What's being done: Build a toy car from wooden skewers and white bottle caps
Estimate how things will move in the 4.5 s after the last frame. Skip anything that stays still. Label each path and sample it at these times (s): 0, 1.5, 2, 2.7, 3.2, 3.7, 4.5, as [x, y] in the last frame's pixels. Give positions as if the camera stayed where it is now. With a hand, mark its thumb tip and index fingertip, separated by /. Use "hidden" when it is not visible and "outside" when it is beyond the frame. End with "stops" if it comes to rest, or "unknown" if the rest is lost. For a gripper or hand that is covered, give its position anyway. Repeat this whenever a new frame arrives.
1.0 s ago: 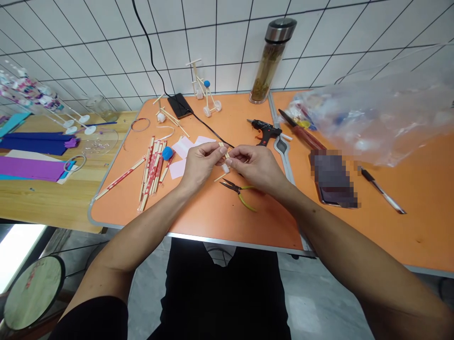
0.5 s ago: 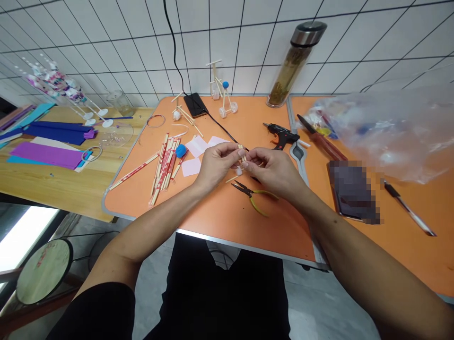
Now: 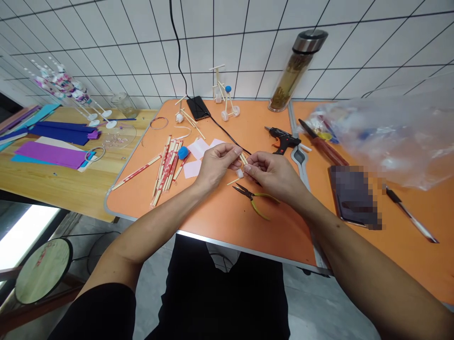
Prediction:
left hand: [250, 147]/[240, 154] [244, 142]/[237, 151] [242, 142]/[234, 151] [244, 141]/[237, 151] [250, 147]/[240, 153] [258, 155]/[245, 160] [259, 156]/[243, 162]

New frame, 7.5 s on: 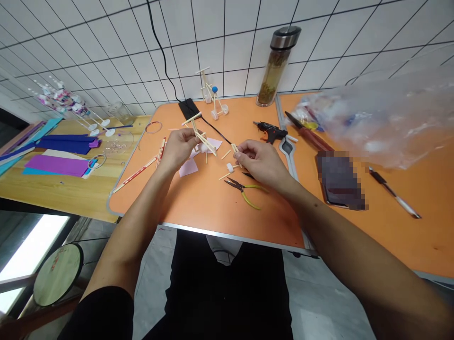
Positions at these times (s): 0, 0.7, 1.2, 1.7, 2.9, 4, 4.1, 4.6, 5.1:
skewer frame with T handlebar and cap wheel: [199, 135] [194, 144] [193, 145] stops
left hand: [205, 139]/[205, 139] [201, 146]/[204, 146] [201, 147]/[205, 149] [200, 148]/[206, 149] [201, 149]/[205, 147] [201, 149]/[207, 148] [201, 149]/[207, 148] [202, 148]/[207, 146] [201, 149]/[207, 145]
right hand: [235, 155]/[236, 158] [235, 156]/[238, 158] [234, 156]/[238, 158] [227, 157]/[239, 159] stops

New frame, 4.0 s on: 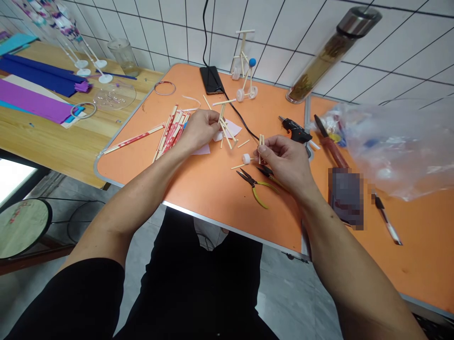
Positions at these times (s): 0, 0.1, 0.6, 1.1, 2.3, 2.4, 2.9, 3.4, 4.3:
pair of short wooden sticks: [262, 144] [262, 143] [261, 144] [260, 142] [253, 147] stops
right hand: [253, 144]/[259, 151] [253, 143]/[260, 151] [252, 143]/[260, 151] [252, 142]/[259, 151] [251, 148]/[252, 155] stops

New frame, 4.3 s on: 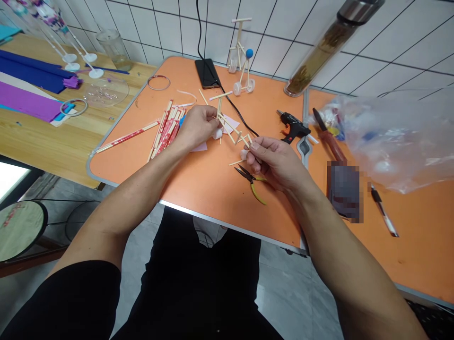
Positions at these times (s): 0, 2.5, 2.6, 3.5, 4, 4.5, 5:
pair of short wooden sticks: [248, 143] [255, 136] [255, 135] [255, 134] [256, 134] [251, 137] [265, 125]
right hand: [248, 144]/[250, 152] [246, 139]/[246, 142] [246, 139]/[247, 142] [248, 139]/[246, 140] [248, 138]/[248, 142] [243, 140]/[241, 141] [263, 125]/[252, 136]

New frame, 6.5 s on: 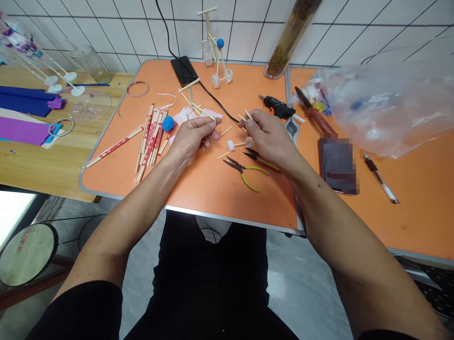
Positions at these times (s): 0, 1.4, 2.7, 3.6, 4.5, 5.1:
pair of short wooden sticks: [245, 116] [238, 122] [214, 124] [212, 127] [213, 128] [215, 128]
left hand: [220, 123]/[219, 126] [213, 115]/[218, 116] [213, 114]/[217, 116] [213, 115]/[216, 115] [212, 114]/[218, 114] [214, 120]/[218, 125]
right hand: [240, 115]/[241, 130] [235, 125]/[238, 126] [205, 131]/[219, 135] [203, 132]/[216, 137] [207, 135]/[216, 138] [206, 134]/[220, 137]

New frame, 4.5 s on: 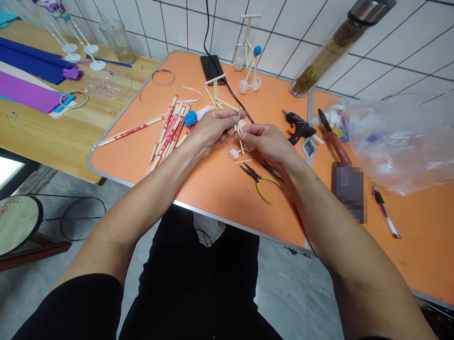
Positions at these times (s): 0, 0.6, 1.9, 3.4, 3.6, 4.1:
pair of short wooden sticks: [239, 130] [242, 132] [239, 124] [270, 134] [246, 148] [243, 150]
skewer frame with T handlebar and cap wheel: [219, 100] [217, 105] [222, 105] [224, 112] stops
left hand: [241, 116]/[246, 118] [241, 123]/[246, 128] [238, 129]/[239, 140] [231, 112]/[226, 112] [233, 112]/[224, 115] [230, 113]/[226, 112]
right hand: [231, 137]/[238, 142] [232, 135]/[242, 141] [237, 126]/[235, 130] [262, 135]/[260, 138] [240, 155]/[244, 148] [238, 153]/[242, 149]

